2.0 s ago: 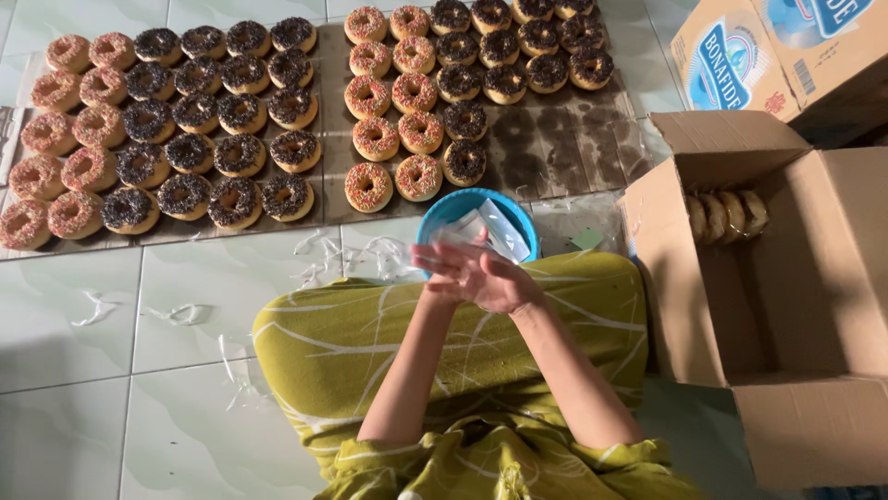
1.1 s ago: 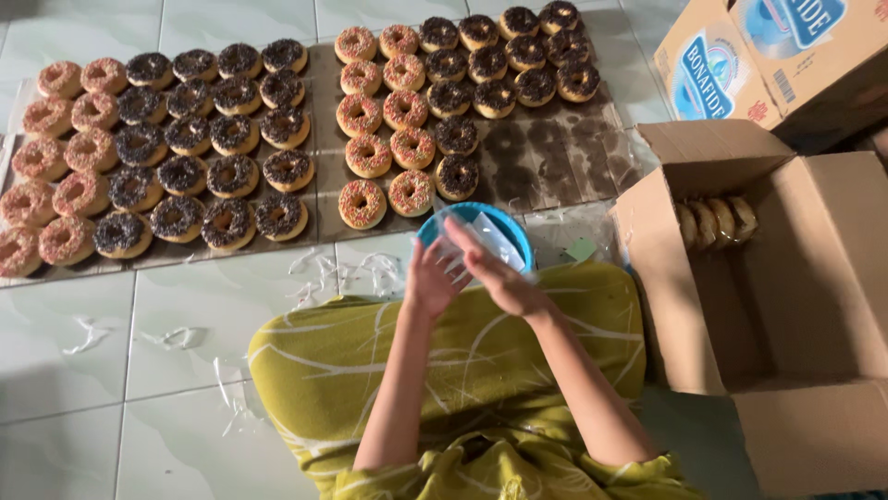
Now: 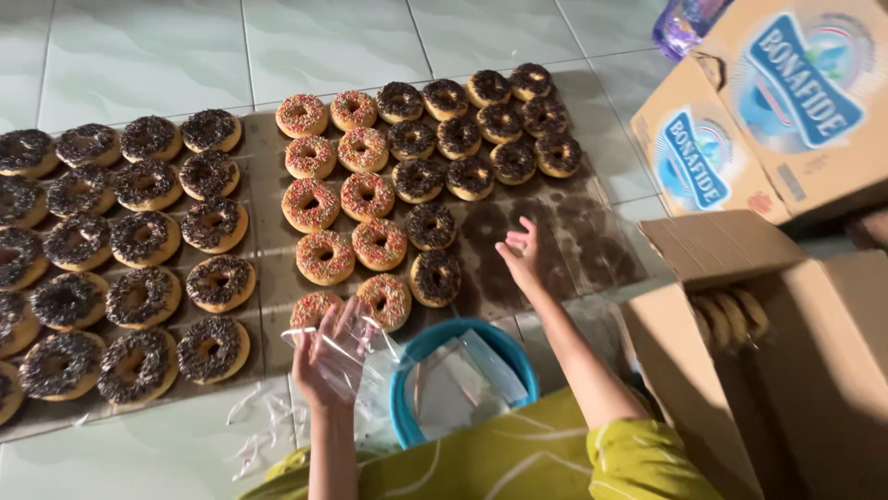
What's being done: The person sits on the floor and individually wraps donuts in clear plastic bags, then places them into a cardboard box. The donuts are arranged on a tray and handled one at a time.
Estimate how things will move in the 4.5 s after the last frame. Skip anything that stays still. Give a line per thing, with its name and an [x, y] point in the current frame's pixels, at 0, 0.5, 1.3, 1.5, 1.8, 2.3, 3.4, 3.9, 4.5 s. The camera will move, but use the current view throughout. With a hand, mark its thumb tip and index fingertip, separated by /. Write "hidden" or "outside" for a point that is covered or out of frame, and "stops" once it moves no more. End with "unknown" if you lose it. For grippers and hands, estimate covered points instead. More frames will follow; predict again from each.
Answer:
chocolate sprinkle donut: [470, 178] [458, 175] [497, 257] [497, 284] [497, 376] [491, 420] [484, 427] [457, 389] [453, 385]
clear plastic bag: [340, 354] [348, 349] [372, 374] [376, 364] [385, 359] [451, 416] [484, 440] [472, 414] [465, 401]
left hand: [303, 333]/[334, 306] [302, 322]/[342, 297] [326, 351]/[370, 323] [320, 357]/[357, 328] [321, 367]/[359, 341] [384, 411]/[371, 357] [445, 407]/[459, 390] [462, 420]/[449, 382] [463, 425]/[455, 399]
right hand: [494, 243]/[518, 217] [451, 197]/[490, 170] [490, 272]/[537, 243] [519, 308]/[542, 272] [537, 412]/[542, 339] [499, 475]/[546, 382] [496, 489]/[553, 437] [505, 459]/[550, 415] [517, 422]/[515, 425]

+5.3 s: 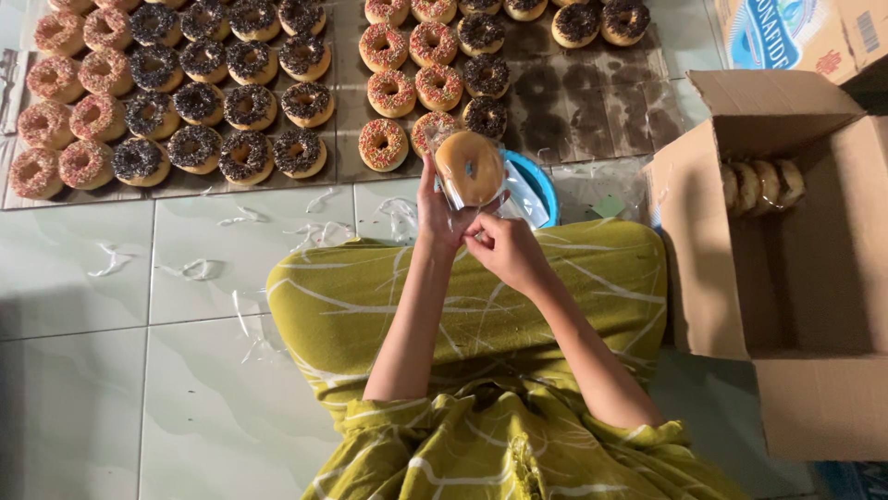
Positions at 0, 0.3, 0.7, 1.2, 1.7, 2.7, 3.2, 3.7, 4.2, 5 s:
chocolate sprinkle donut: [469, 167] [448, 168] [459, 171] [499, 213] [509, 216] [531, 205] [494, 183] [783, 156] [708, 234] hidden
clear plastic bag: [468, 171] [448, 173] [460, 175] [500, 207] [509, 206] [528, 201] [492, 183] [779, 151] [708, 234] hidden
left hand: [421, 158]/[475, 150] [405, 164]/[445, 152] [415, 165]/[460, 151] [465, 179]/[474, 182] [477, 168]/[481, 175] [486, 175]/[478, 157] [487, 173]/[488, 161] [511, 188]/[496, 174] [499, 220]/[484, 196] [490, 217]/[487, 215]
right hand: [466, 241]/[472, 238] [483, 297]/[495, 301] [500, 206]/[510, 197] [530, 177]/[537, 179] [542, 190]/[538, 186] [564, 162]/[560, 170] [586, 181]/[574, 191] [769, 167]/[793, 166] [707, 255]/[711, 253] [738, 175]/[751, 201]

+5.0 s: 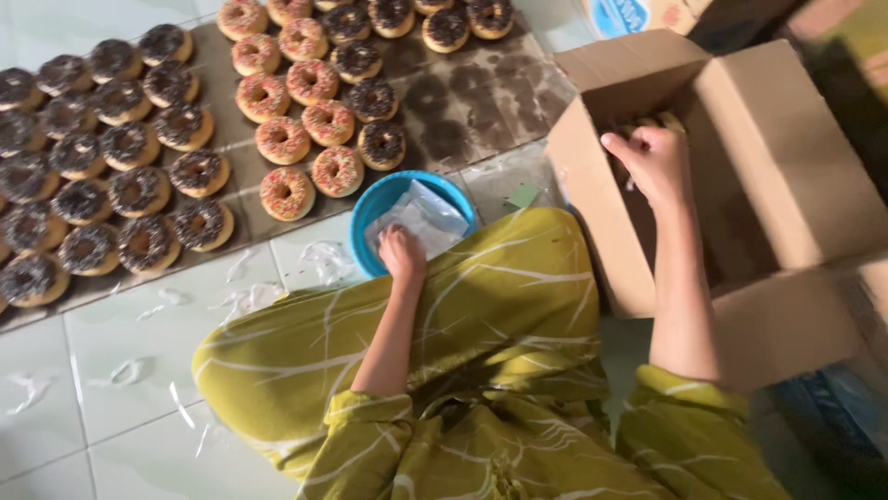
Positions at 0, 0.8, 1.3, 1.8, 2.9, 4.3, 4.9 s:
chocolate sprinkle donut: [445, 31] [445, 31] [445, 31] [445, 31] [445, 31] [445, 31] [442, 49]
clear plastic bag: [402, 229] [401, 222] [395, 231] [401, 242] [354, 271] [331, 179] [331, 186]
left hand: [412, 235]/[409, 235] [401, 234]/[388, 216] [366, 209]/[366, 205] [366, 234]/[356, 215] [377, 226]/[409, 215] [261, 166]/[301, 151] [269, 164]/[311, 153]
right hand: [612, 143]/[630, 163] [414, 197]/[412, 193] [409, 219]/[411, 216] [473, 158]/[473, 165] [387, 254]/[333, 250] [448, 84]/[470, 55] [420, 57]/[465, 24]

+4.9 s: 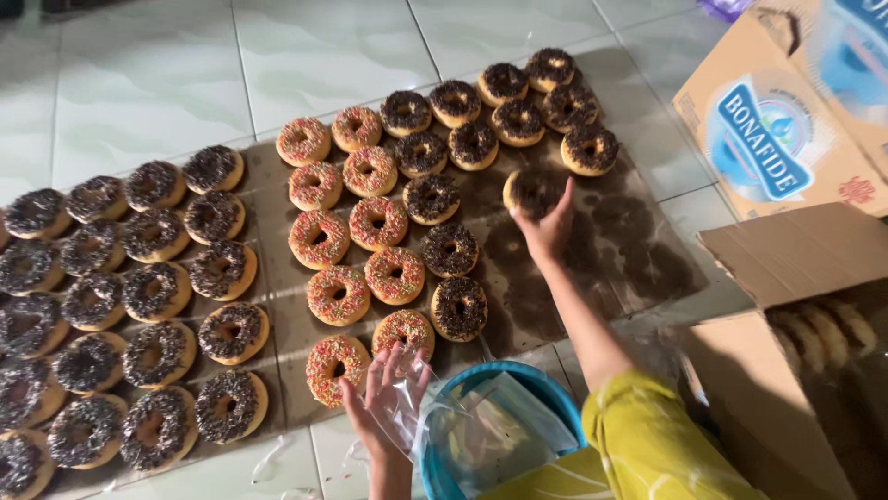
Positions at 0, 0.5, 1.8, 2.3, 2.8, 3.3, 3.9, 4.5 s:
chocolate sprinkle donut: [533, 192] [540, 341] [494, 442] [465, 424] [477, 434] [487, 452] [449, 440] [512, 464]
clear plastic bag: [413, 406] [390, 423] outside outside outside outside outside outside
left hand: [338, 379]/[387, 349] [314, 436]/[371, 378] outside/[514, 491] outside/[486, 475] outside/[487, 463] outside outside/[454, 475] [471, 489]/[464, 463]
right hand: [513, 208]/[573, 179] [592, 408]/[567, 343] outside outside outside outside outside outside

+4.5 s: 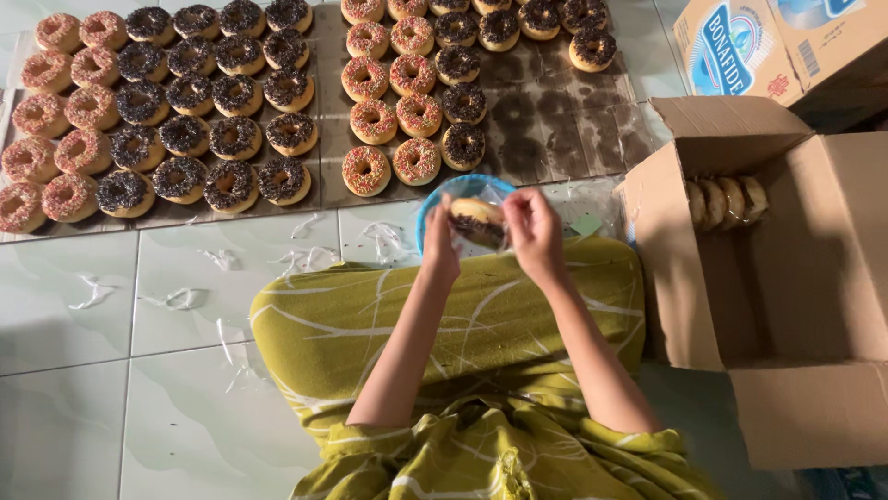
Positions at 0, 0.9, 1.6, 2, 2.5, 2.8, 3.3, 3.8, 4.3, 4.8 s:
chocolate sprinkle donut: [477, 222] [480, 233] [483, 221] [490, 219] [496, 225] [478, 207] [616, 180] [695, 264] [680, 254] hidden
clear plastic bag: [479, 222] [480, 225] [482, 216] [489, 214] [496, 221] [481, 205] [615, 172] [695, 264] [680, 254] hidden
clear plastic bag: hidden hidden hidden hidden hidden hidden hidden hidden [460, 231] [471, 217]
left hand: [446, 198]/[445, 204] [439, 186]/[441, 192] [440, 190]/[435, 183] [441, 191]/[443, 195] [464, 194]/[483, 192] [439, 187]/[452, 187] [478, 186]/[490, 185] [461, 234]/[457, 223] [459, 240]/[456, 236] [450, 206]/[443, 207]
right hand: [504, 202]/[506, 206] [518, 215]/[516, 212] [521, 209]/[514, 196] [530, 195]/[526, 198] [540, 177]/[530, 178] [546, 207]/[534, 200] [626, 201]/[639, 185] [713, 261]/[717, 263] [699, 243]/[701, 231] [573, 212]/[587, 194]

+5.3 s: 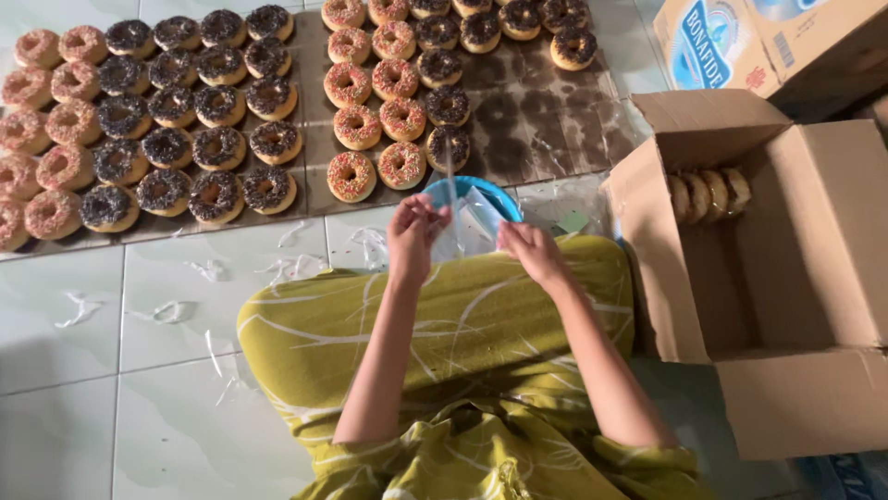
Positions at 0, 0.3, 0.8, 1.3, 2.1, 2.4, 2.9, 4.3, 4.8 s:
clear plastic bag: [465, 219] [468, 215] [466, 235] [479, 257] [463, 263] [461, 246] [499, 250] [402, 172] [406, 176]
left hand: [426, 212]/[428, 204] [436, 237]/[442, 238] [477, 227]/[463, 216] [474, 231]/[472, 234] [470, 253]/[482, 252] [460, 225]/[466, 225] [502, 237]/[511, 233] [362, 152]/[371, 147] [369, 152]/[379, 147]
right hand: [506, 231]/[502, 247] [495, 206]/[485, 213] [480, 240]/[474, 234] [491, 246]/[490, 247] [451, 272]/[466, 257] [442, 278]/[469, 267] [463, 268]/[460, 246] [532, 112]/[560, 89] [542, 52]/[598, 28]

